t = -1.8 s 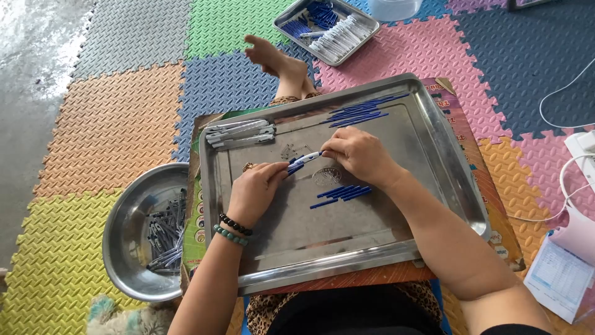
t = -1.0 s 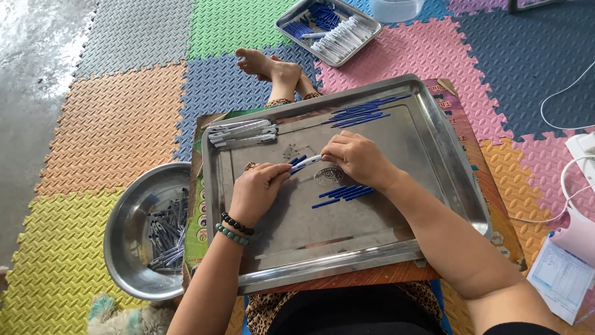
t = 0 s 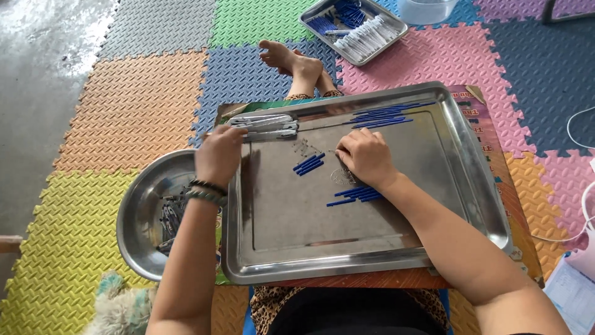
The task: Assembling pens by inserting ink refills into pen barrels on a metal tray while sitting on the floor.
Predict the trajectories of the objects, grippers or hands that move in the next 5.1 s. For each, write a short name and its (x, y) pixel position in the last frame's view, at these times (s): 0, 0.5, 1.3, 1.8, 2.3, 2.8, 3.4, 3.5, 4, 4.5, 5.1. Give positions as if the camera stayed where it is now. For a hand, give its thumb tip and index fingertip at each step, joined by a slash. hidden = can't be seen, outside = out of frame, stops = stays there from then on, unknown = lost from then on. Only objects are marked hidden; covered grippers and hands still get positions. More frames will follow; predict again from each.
white pen barrel: hidden (263, 139) (313, 162) (310, 162) (302, 160) (303, 160) (305, 162) (306, 162) (312, 168) (298, 162) (311, 177)
thin blue ink refill: hidden hidden hidden hidden (373, 135) (374, 137) (346, 146) (344, 147) (317, 163) hidden hidden
short blue pen tube: hidden hidden hidden hidden hidden hidden hidden hidden hidden (351, 193) (341, 152)
left hand: (242, 137)/(246, 131) (257, 156)/(251, 152) (309, 175)/(311, 156) (309, 172)/(311, 154) (300, 170)/(302, 154) (299, 170)/(302, 154) (302, 173)/(304, 156) (302, 172)/(305, 157) (306, 176)/(312, 160) (300, 163)/(301, 151) (312, 179)/(314, 154)
right hand: (338, 152)/(341, 149) (349, 149)/(348, 147) (335, 145)/(334, 140) (349, 139)/(344, 128) (375, 132)/(381, 129) (376, 135)/(380, 132) (339, 144)/(342, 142) (338, 147)/(339, 143) (322, 159)/(318, 132) (349, 192)/(350, 188) (342, 157)/(333, 149)

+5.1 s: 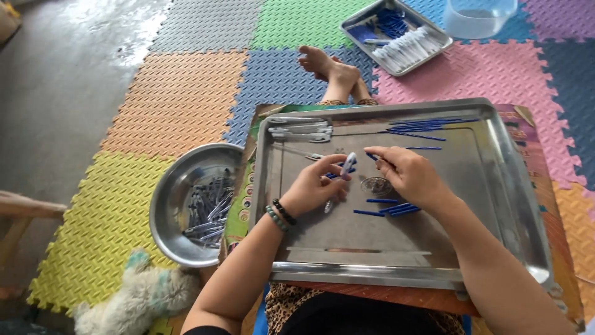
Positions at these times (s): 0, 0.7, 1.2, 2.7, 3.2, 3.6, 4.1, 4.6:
white pen barrel: (341, 180) (343, 184) (346, 179) (347, 175) (335, 166) (211, 182) hidden hidden
left hand: (341, 182)/(347, 157) (342, 191)/(352, 162) (340, 190)/(354, 166) (339, 183)/(350, 171) (328, 172)/(335, 161) (210, 190)/(211, 183) (285, 133)/(291, 117) (293, 148)/(297, 122)
right hand: (377, 163)/(368, 154) (377, 154)/(378, 149) (374, 160)/(375, 156) (373, 162)/(370, 167) (373, 159)/(364, 152) (367, 156)/(364, 153) (351, 129)/(349, 126) (402, 103)/(400, 100)

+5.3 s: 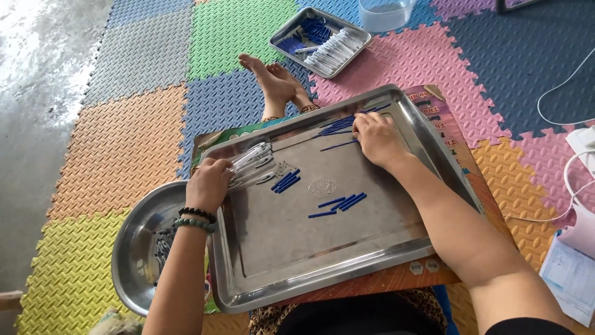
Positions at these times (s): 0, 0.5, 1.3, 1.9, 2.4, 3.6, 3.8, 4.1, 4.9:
white pen barrel: (240, 166) (249, 160) (294, 186) (281, 204) (288, 200) (287, 202) (288, 203) (289, 202) (296, 206)
thin blue ink refill: hidden hidden hidden (343, 151) (343, 153) (291, 192) hidden hidden hidden
short blue pen tube: hidden hidden hidden hidden hidden (331, 205) (331, 205) (330, 205) (319, 154)
left hand: (233, 173)/(230, 167) (234, 146)/(223, 141) (304, 185)/(303, 172) (285, 179)/(292, 163) (292, 179)/(298, 163) (292, 185)/(298, 167) (286, 180)/(290, 158) (287, 178)/(291, 161) (299, 186)/(307, 170)
right hand: (354, 133)/(357, 131) (347, 130)/(351, 129) (308, 173)/(305, 168) (342, 153)/(345, 147) (330, 152)/(329, 148) (309, 168)/(298, 145) (325, 192)/(326, 187) (327, 209)/(329, 203) (324, 149)/(323, 138)

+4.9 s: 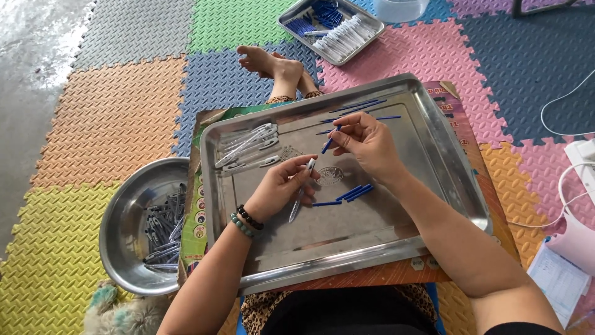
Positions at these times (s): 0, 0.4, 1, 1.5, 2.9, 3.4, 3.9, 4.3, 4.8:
white pen barrel: (301, 191) (298, 173) (303, 178) (302, 174) (306, 169) (305, 169) (185, 165) (160, 243) hidden
short blue pen tube: (331, 140) (322, 151) (320, 171) (322, 165) (329, 158) hidden hidden hidden hidden
left hand: (306, 171)/(315, 156) (299, 166)/(308, 154) (306, 179)/(315, 170) (304, 173)/(312, 168) (294, 177)/(303, 170) (295, 176)/(304, 169) (196, 161)/(198, 150) (143, 214)/(135, 204) (256, 169)/(257, 163)
right hand: (335, 135)/(336, 124) (323, 154)/(317, 145) (321, 173)/(320, 168) (326, 163)/(324, 164) (332, 157)/(329, 155) (330, 153)/(329, 158) (329, 178)/(332, 178) (329, 188)/(329, 186) (336, 156)/(331, 152)

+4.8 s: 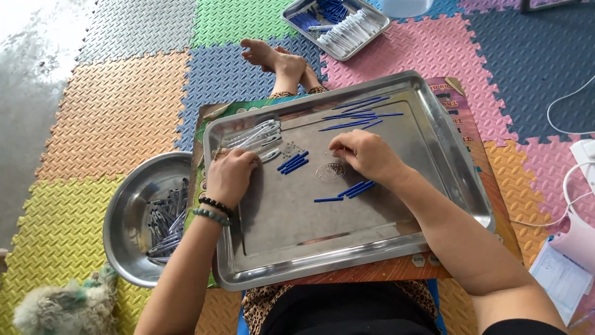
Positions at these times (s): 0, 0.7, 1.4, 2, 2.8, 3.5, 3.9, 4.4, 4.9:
white pen barrel: (257, 161) (299, 168) (290, 167) (293, 168) (295, 172) (281, 169) (289, 168) (292, 169) (296, 168)
thin blue ink refill: (364, 128) (364, 128) (361, 137) (334, 143) (311, 156) hidden hidden hidden hidden
short blue pen tube: (328, 200) (328, 200) (328, 200) (328, 200) (328, 200) (328, 200) (326, 150) (323, 149) (323, 156)
bunch of short blue pen tubes: (356, 189) (356, 189) (356, 189) (356, 189) (356, 189) (330, 151) (334, 161) stops
left hand: (256, 166)/(257, 160) (291, 174)/(298, 168) (284, 169)/(292, 165) (286, 175)/(292, 170) (288, 178)/(298, 171) (277, 166)/(284, 162) (283, 175)/(288, 170) (284, 177)/(291, 170) (286, 175)/(294, 168)
right hand: (335, 153)/(331, 149) (322, 152)/(322, 147) (352, 137)/(354, 134) (324, 144)/(327, 140) (322, 145)/(310, 118) (323, 176)/(329, 164) (330, 153)/(329, 149) (328, 147)/(324, 145) (323, 153)/(320, 157)

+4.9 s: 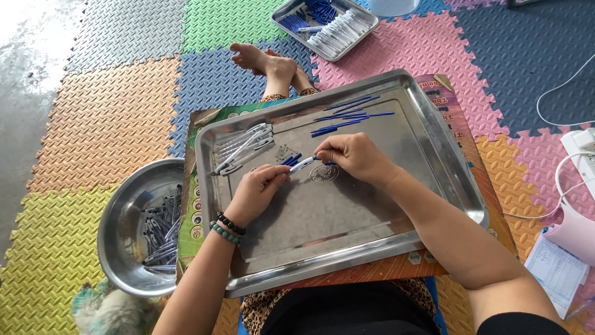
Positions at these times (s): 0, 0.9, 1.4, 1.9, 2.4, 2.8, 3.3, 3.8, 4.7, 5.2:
white pen barrel: (292, 169) (293, 169) (293, 170) (274, 167) (149, 218) hidden hidden hidden hidden hidden
white pen barrel: (239, 151) (239, 151) (239, 151) (239, 151) (239, 151) (248, 148) (256, 160) (302, 178) (288, 168) (297, 192)
left hand: (282, 176)/(291, 169) (282, 176)/(292, 171) (283, 177)/(292, 172) (265, 173)/(272, 164) (157, 218)/(154, 208) (253, 166)/(255, 155) (259, 165)/(260, 159) (301, 180)/(300, 146) (282, 154)/(275, 147) (307, 180)/(305, 154)
right hand: (318, 153)/(316, 157) (318, 159)/(319, 162) (315, 156)/(320, 165) (317, 159)/(313, 153) (300, 147)/(299, 140) (303, 150)/(305, 148) (322, 158)/(317, 158) (325, 131)/(328, 125) (317, 183)/(310, 178) (325, 165)/(324, 159)

